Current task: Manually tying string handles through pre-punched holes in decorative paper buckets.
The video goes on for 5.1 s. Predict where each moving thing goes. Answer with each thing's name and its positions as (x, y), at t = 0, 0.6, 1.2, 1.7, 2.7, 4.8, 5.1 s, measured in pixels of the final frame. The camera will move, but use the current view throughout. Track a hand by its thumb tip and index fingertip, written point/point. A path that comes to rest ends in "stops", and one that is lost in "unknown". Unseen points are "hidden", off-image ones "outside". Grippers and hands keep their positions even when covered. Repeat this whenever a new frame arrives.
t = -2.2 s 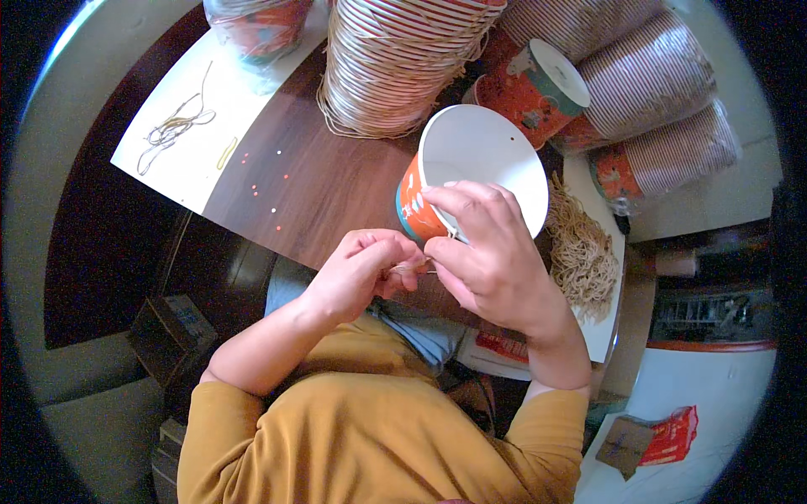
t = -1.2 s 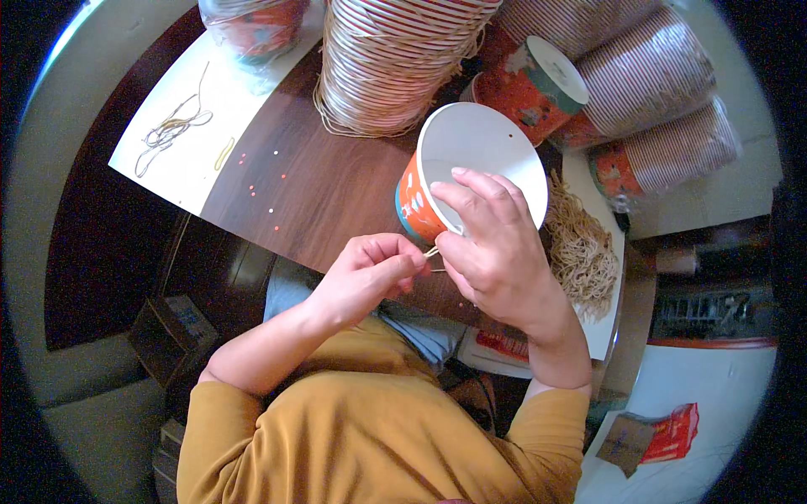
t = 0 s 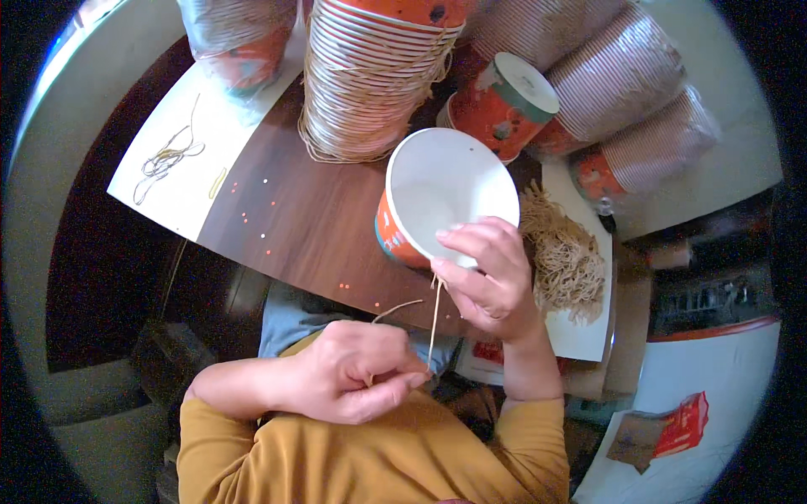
orange Halloween paper bucket: (446, 198) (485, 206) (485, 213) (470, 211) (470, 211) (482, 247) (487, 247)
tan twine string: (434, 325) (447, 326) (395, 269) (444, 212) (431, 226) (426, 218) (424, 218)
left hand: (411, 384)/(419, 384) (429, 336)/(431, 340) (358, 281)/(347, 291) (416, 207)/(419, 235) (421, 235)/(411, 243) (405, 224)/(410, 211) (413, 225)/(419, 208)
right hand: (444, 280)/(440, 266) (438, 327)/(433, 298) (446, 292)/(457, 194) (471, 211)/(466, 216) (487, 226)/(498, 164) (442, 224)/(444, 222) (435, 221)/(436, 221)

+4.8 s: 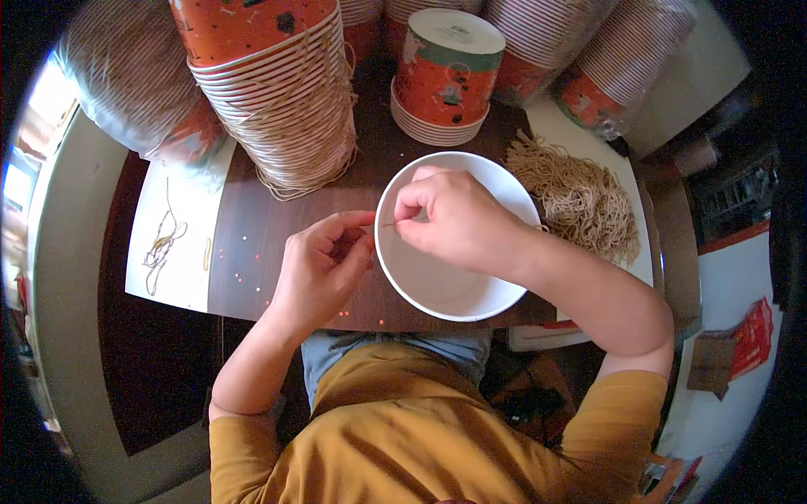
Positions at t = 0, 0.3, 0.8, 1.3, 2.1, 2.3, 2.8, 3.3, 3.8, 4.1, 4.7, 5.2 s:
orange Halloween paper bucket: (456, 237) (460, 235) (450, 239) (436, 227) (433, 235) (433, 236) (433, 235) (423, 260) (361, 207) (319, 205) (306, 207) (308, 206)
tan twine string: (387, 226) (383, 227) (394, 268) (427, 299) (367, 275) (373, 279) (371, 279) (399, 297) (360, 284) (333, 277) (336, 271) (330, 262)
left hand: (368, 240)/(372, 223) (375, 238)/(376, 219) (349, 271)/(351, 276) (383, 270)/(399, 255) (364, 293)/(370, 292) (364, 296)/(371, 294) (364, 284)/(370, 286) (365, 319)/(368, 321) (353, 293)/(345, 290) (324, 285)/(321, 282) (334, 292)/(326, 282) (340, 293)/(332, 289)
right hand: (404, 227)/(409, 223) (395, 227)/(397, 225) (421, 321)/(424, 261) (441, 307)/(450, 288) (396, 301)/(381, 270) (399, 296)/(386, 270) (398, 295)/(393, 281) (402, 355)/(410, 349) (391, 294)/(384, 283) (352, 286)/(337, 286) (360, 273)/(341, 270) (359, 266)/(340, 268)

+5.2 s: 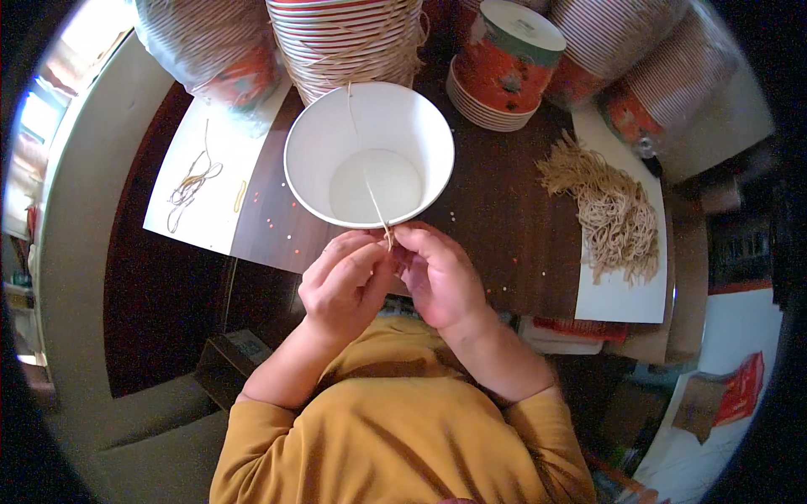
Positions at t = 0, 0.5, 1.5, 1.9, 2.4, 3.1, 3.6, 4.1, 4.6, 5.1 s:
orange Halloween paper bucket: (369, 157) (360, 156) (364, 157) (373, 187) (429, 200) hidden outside stops
tan twine string: (381, 217) (376, 227) (358, 204) (331, 225) (354, 265) outside (358, 15) (362, 28) (362, 28) hidden
orange Halloween paper bucket: (507, 55) (507, 55) (507, 55) (507, 55) (507, 55) (507, 55) (507, 55) (519, 53) (522, 71) (529, 57)
left hand: (385, 250)/(381, 243) (373, 249)/(374, 244) (366, 262)/(363, 257) (305, 280)/(308, 284) (300, 302)/(322, 309) unknown
right hand: (407, 227)/(387, 225) (404, 224)/(383, 223) (381, 265)/(381, 242) (386, 271)/(390, 258) (460, 146)/(470, 112) unknown

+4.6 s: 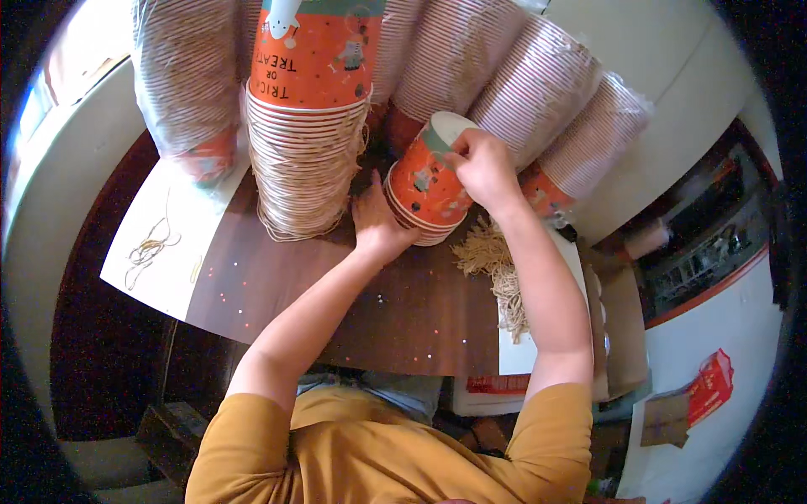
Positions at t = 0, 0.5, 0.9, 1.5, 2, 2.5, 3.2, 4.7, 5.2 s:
orange Halloween paper bucket: (434, 169) (440, 157) (539, 131) (384, 268) (385, 273) (385, 273) (385, 273) (382, 283) (382, 282)
tan twine string: hidden hidden hidden hidden hidden (529, 220) (439, 224) (326, 257) (324, 254)
left hand: (432, 229)/(380, 170) (438, 227)/(383, 166) (426, 227)/(388, 174) (340, 335)/(352, 316) (339, 341)/(350, 309) (332, 292)/(344, 265) (408, 250)/(407, 250) (307, 260)/(315, 247) (309, 261)/(315, 248)
right hand: (450, 153)/(461, 148) (461, 135)/(460, 131) (602, 171)/(604, 169) (464, 290)/(464, 279) (512, 250)/(518, 253) (531, 213)/(533, 213) (476, 206)/(471, 201) (335, 259)/(341, 265) (333, 256)/(338, 261)

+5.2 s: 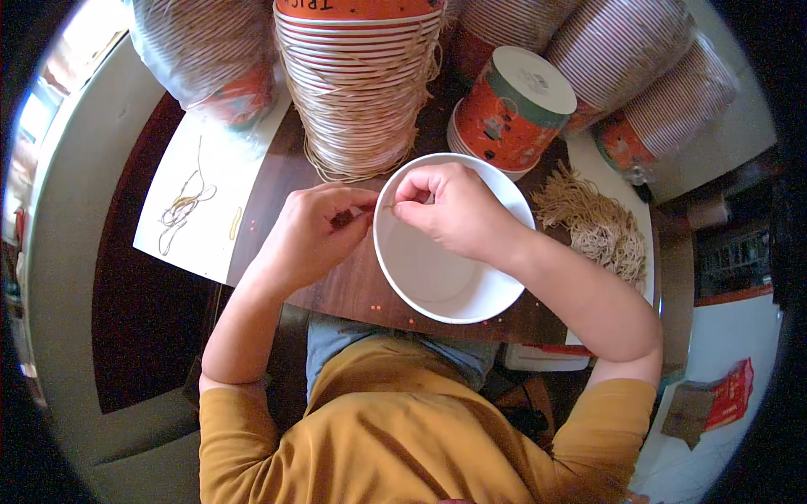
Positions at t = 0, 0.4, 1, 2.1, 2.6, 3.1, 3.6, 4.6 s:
orange Halloween paper bucket: (453, 238) (453, 240) (470, 221) (466, 225) (465, 226) (462, 207) (463, 200) (404, 182)
tan twine string: (386, 207) (380, 210) (429, 276) (432, 332) (442, 322) (438, 296) (434, 298) (367, 263)
left hand: (368, 217)/(375, 201) (369, 217)/(374, 207) (381, 275)/(393, 279) (421, 315)/(423, 311) (425, 321)/(434, 308) (415, 312)/(429, 293) (424, 302)/(436, 273) (352, 272)/(355, 264)
right hand: (396, 208)/(402, 215) (387, 211)/(390, 218) (451, 313)/(469, 287) (459, 330)/(458, 302) (451, 326)/(460, 313) (441, 315)/(447, 306) (443, 305)/(444, 300) (372, 283)/(362, 263)

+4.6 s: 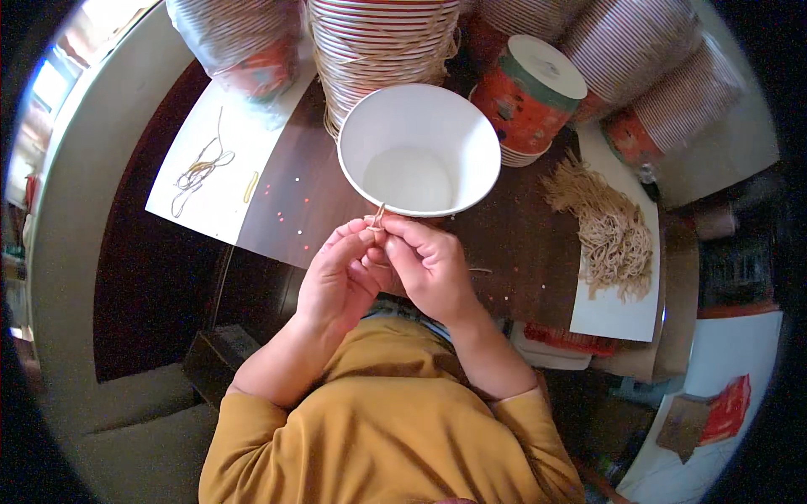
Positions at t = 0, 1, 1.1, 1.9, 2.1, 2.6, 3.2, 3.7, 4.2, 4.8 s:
tan twine string: (378, 223) (400, 222) (401, 222) (400, 231) (397, 233) (406, 234) stops
left hand: (364, 230)/(367, 224) (377, 241)/(382, 230) (379, 242)/(384, 229) (389, 246)/(378, 241) (378, 243)/(372, 240) (377, 240)/(386, 224) (396, 237)/(396, 238) (391, 218)/(407, 230) (401, 233)/(406, 235) (402, 233)/(409, 236)
right hand: (382, 242)/(373, 224) (410, 231)/(392, 223) (410, 231)/(393, 223) (424, 224)/(406, 223) (431, 220)/(410, 229) (442, 221)/(419, 234) (425, 248)/(447, 223) (416, 249)/(423, 237) (421, 249)/(426, 240) (423, 244)/(428, 241)

